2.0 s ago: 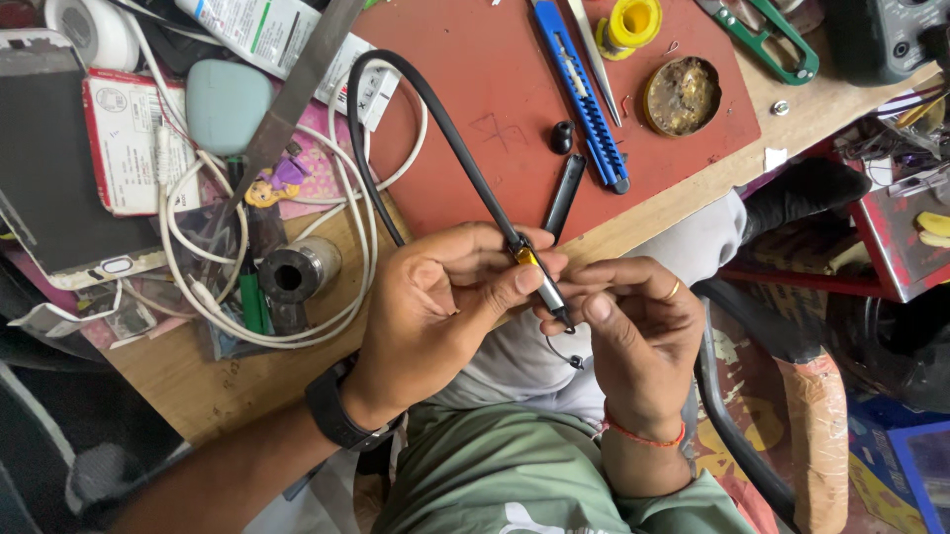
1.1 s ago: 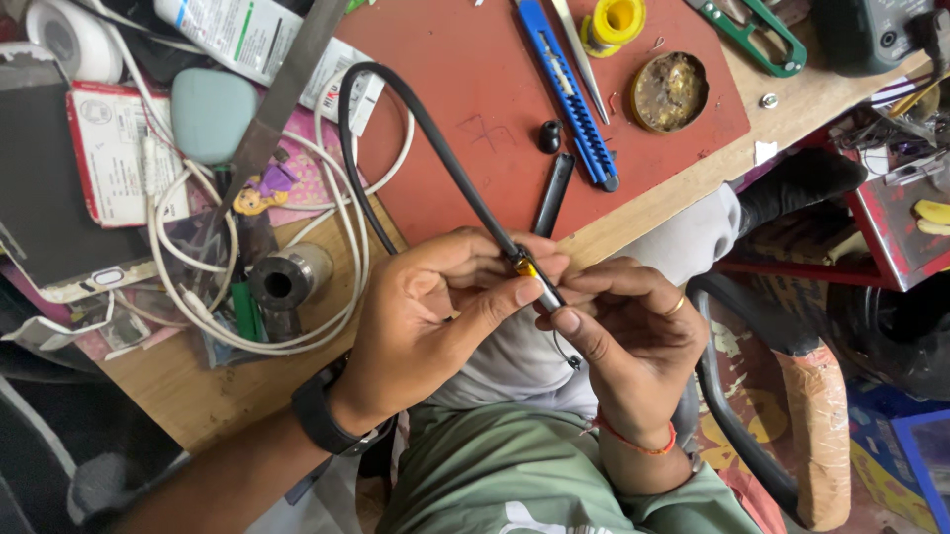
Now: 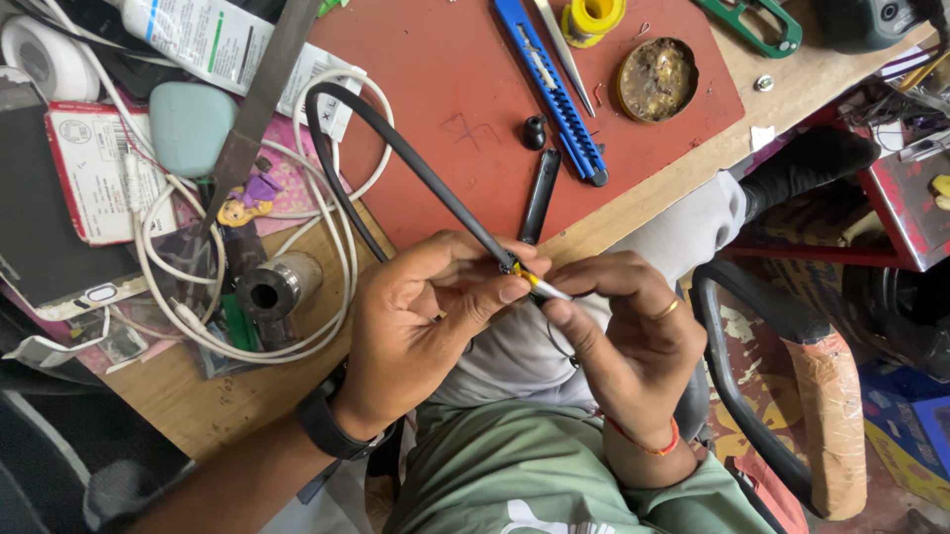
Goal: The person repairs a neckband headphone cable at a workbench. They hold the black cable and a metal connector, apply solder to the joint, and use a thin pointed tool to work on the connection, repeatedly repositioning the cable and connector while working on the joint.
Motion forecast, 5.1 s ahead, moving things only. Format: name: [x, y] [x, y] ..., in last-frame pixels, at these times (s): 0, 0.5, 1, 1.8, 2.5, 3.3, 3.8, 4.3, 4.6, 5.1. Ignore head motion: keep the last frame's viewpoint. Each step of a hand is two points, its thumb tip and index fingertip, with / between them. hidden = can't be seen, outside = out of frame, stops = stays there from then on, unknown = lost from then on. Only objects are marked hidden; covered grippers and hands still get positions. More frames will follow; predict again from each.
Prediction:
black neckband headphones with exposed battery: [425, 175] [430, 170] [395, 253] [385, 271] [421, 231] [425, 227] [437, 227] [442, 183] [455, 170] [469, 161]
left hand: [511, 288]/[521, 256] [511, 297]/[520, 259] [510, 320]/[528, 295] [522, 326]/[529, 298] [519, 317]/[529, 288] [524, 327]/[539, 299] [525, 324]/[540, 294] [530, 309]/[540, 261] stops
right hand: [552, 306]/[572, 293] [584, 289]/[602, 271] [572, 326]/[591, 290] [577, 326]/[609, 312] [628, 331]/[633, 328] [565, 339]/[583, 321] [562, 331]/[567, 310] [556, 314]/[566, 292] [567, 316]/[563, 290] [567, 312]/[569, 296]

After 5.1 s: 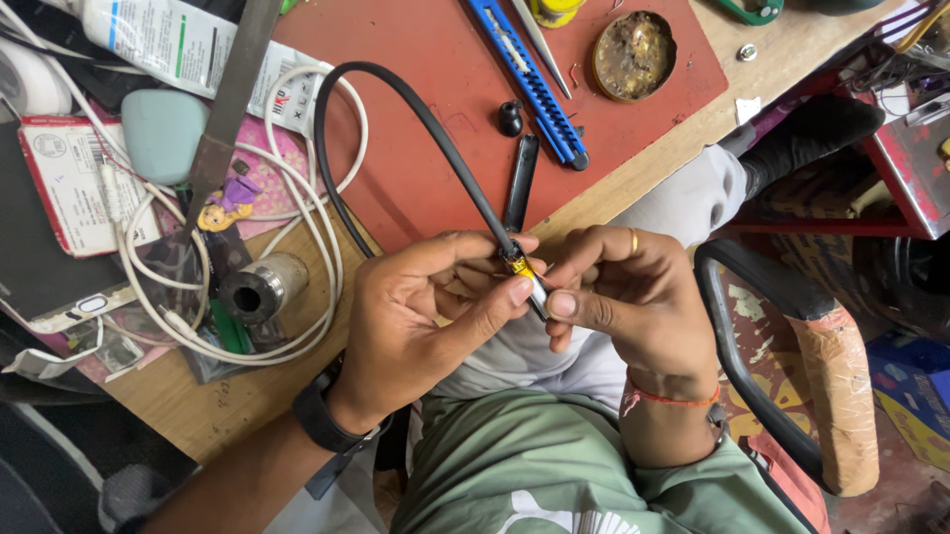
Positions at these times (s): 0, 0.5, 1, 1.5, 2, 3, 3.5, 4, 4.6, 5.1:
black neckband headphones with exposed battery: [447, 148] [448, 152] [444, 155] [434, 175] [417, 184] [425, 181] [431, 175] [420, 175] [388, 175] [382, 182]
left hand: [517, 293]/[526, 243] [512, 295]/[519, 242] [516, 293]/[514, 248] [508, 310]/[504, 263] [499, 316]/[499, 269] [501, 305]/[503, 262] [505, 296]/[515, 252] [511, 287]/[517, 248] [497, 273]/[493, 247] [496, 283]/[491, 250]
right hand: [557, 299]/[558, 282] [553, 305]/[550, 281] [551, 299]/[539, 281] [558, 320]/[555, 295] [560, 318]/[555, 294] [537, 346]/[551, 301] [535, 311]/[543, 268] [535, 305]/[551, 274] [548, 324]/[566, 303] [551, 307]/[577, 270]

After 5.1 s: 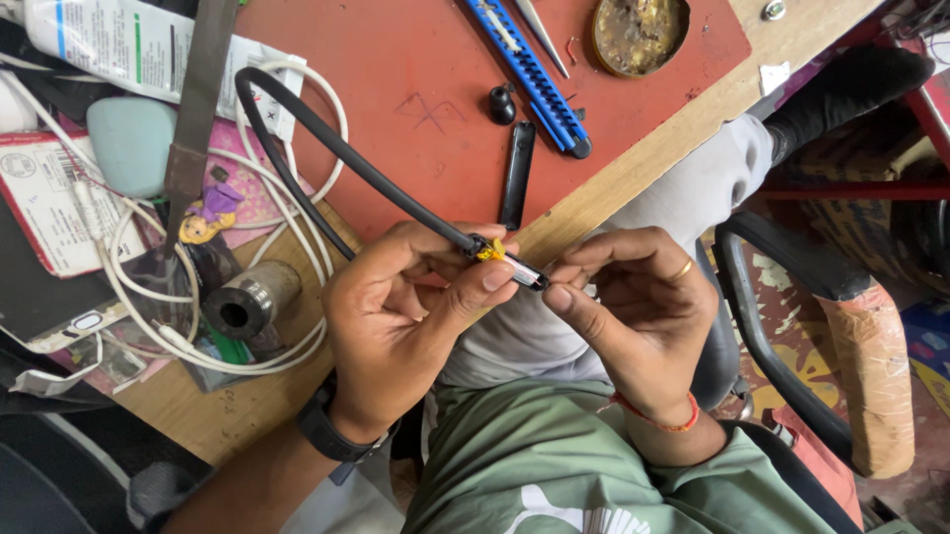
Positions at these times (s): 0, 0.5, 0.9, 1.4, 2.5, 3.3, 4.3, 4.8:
black neckband headphones with exposed battery: [371, 175] [366, 202] [395, 174] [415, 172] [431, 177] [429, 181] [360, 173] [335, 171]
left hand: [497, 277]/[490, 242] [503, 288]/[502, 240] [508, 278]/[509, 222] [521, 279]/[520, 219] [524, 283]/[536, 248] [522, 281]/[528, 242] [479, 255]/[486, 223] [466, 249]/[473, 220]
right hand: [557, 297]/[584, 257] [563, 291]/[578, 255] [554, 280]/[563, 253] [541, 262]/[559, 253] [549, 280]/[564, 258] [544, 275]/[562, 257] [521, 299]/[562, 272] [518, 272]/[554, 260]

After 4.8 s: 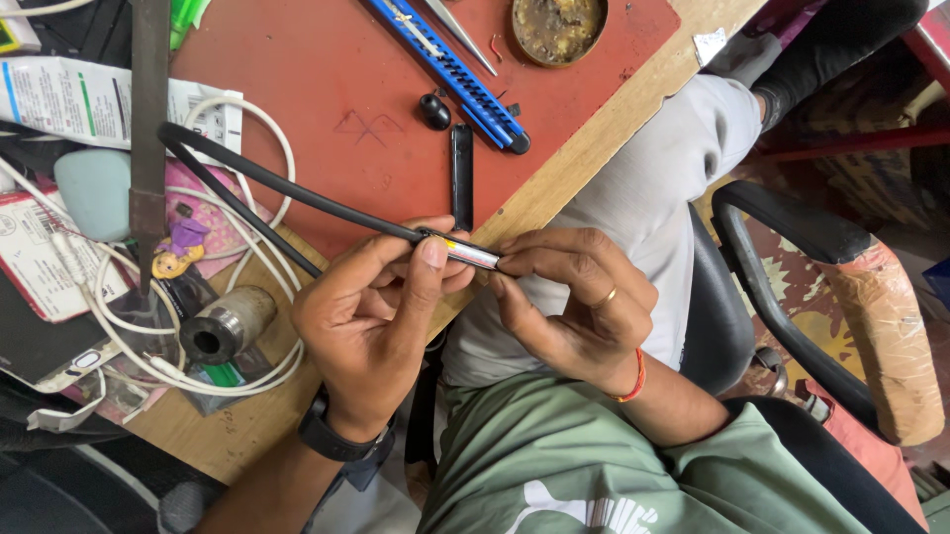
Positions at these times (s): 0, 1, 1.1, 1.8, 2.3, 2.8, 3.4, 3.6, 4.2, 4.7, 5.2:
black neckband headphones with exposed battery: [297, 193] [291, 203] [291, 205] [258, 259] [254, 238] [252, 226] [265, 203] [271, 195] [323, 196] [336, 204] [337, 233]
left hand: [435, 254]/[442, 224] [432, 255]/[435, 220] [433, 256]/[436, 219] [349, 276]/[355, 260] [348, 255]/[352, 242] [338, 241]/[349, 228] [380, 239]/[382, 216] [396, 238]/[399, 209] [452, 259]/[454, 208] [458, 257]/[466, 219] [480, 272]/[474, 216]
right hand: [493, 270]/[524, 255] [499, 281]/[516, 257] [499, 295]/[517, 264] [463, 302]/[467, 265] [624, 293]/[624, 265] [632, 306]/[619, 295] [594, 278]/[598, 259] [517, 290]/[535, 244] [504, 261]/[512, 241] [512, 263]/[523, 245] [533, 241]/[540, 235]

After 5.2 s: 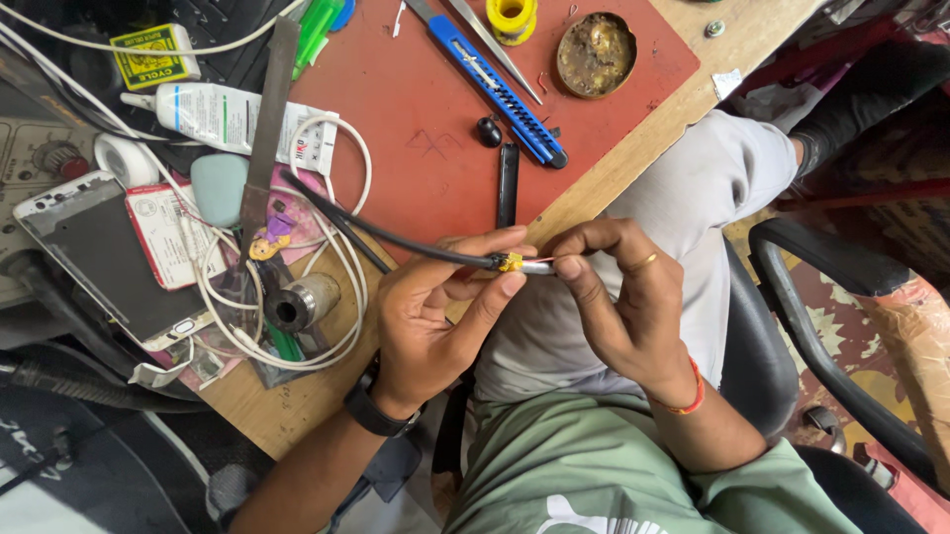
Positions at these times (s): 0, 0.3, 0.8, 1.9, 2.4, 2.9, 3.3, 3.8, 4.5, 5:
black neckband headphones with exposed battery: [389, 237] [398, 220] [416, 192] [409, 218] [405, 226] [405, 196] [434, 179] [457, 171] [452, 178] [465, 178]
left hand: [512, 279]/[510, 229] [513, 276]/[519, 240] [502, 277]/[514, 242] [503, 287]/[508, 246] [495, 277]/[496, 245] [478, 273]/[478, 236] [477, 277]/[487, 238] [490, 282]/[500, 247] [486, 281]/[499, 239] [490, 287]/[506, 236]
right hand: [563, 256]/[569, 251] [570, 275]/[573, 271] [561, 290]/[587, 277] [506, 302]/[514, 273] [511, 294]/[522, 270] [510, 304]/[525, 274] [518, 319]/[517, 286] [524, 292]/[519, 284] [536, 266]/[545, 246] [536, 263]/[537, 249]

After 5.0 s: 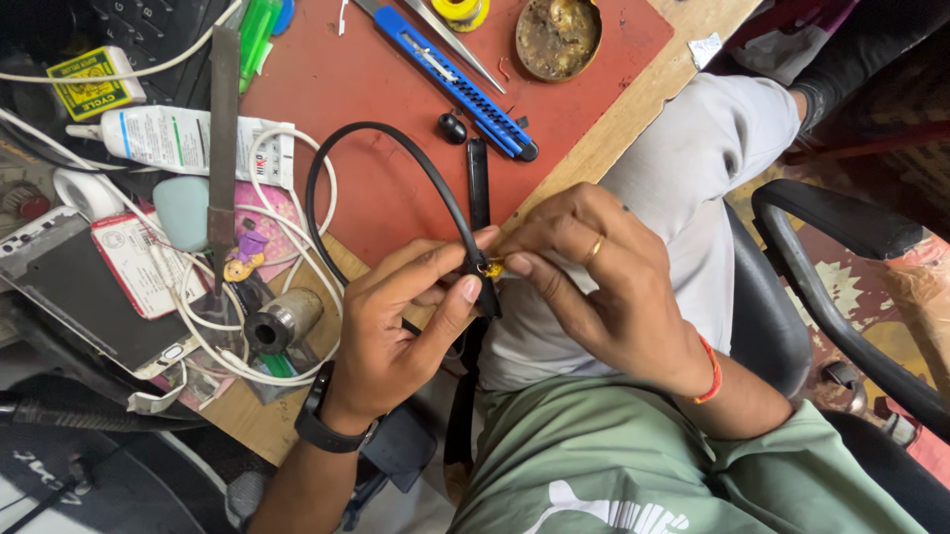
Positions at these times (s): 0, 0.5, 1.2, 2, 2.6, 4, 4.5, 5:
black neckband headphones with exposed battery: [432, 174] [409, 188] [436, 175] [448, 169] [438, 172] [426, 184] [425, 181] [431, 177]
left hand: [471, 284]/[483, 229] [475, 276]/[483, 232] [484, 285]/[484, 242] [486, 277]/[489, 248] [485, 272]/[480, 233] [485, 283]/[484, 249] [485, 279]/[483, 256] [482, 278]/[477, 250]
right hand: [513, 257]/[513, 242] [508, 265]/[511, 254] [503, 270]/[511, 263] [510, 272]/[526, 258] [508, 274]/[506, 254] [523, 288]/[523, 271] [529, 303]/[526, 282] [530, 306]/[524, 283]

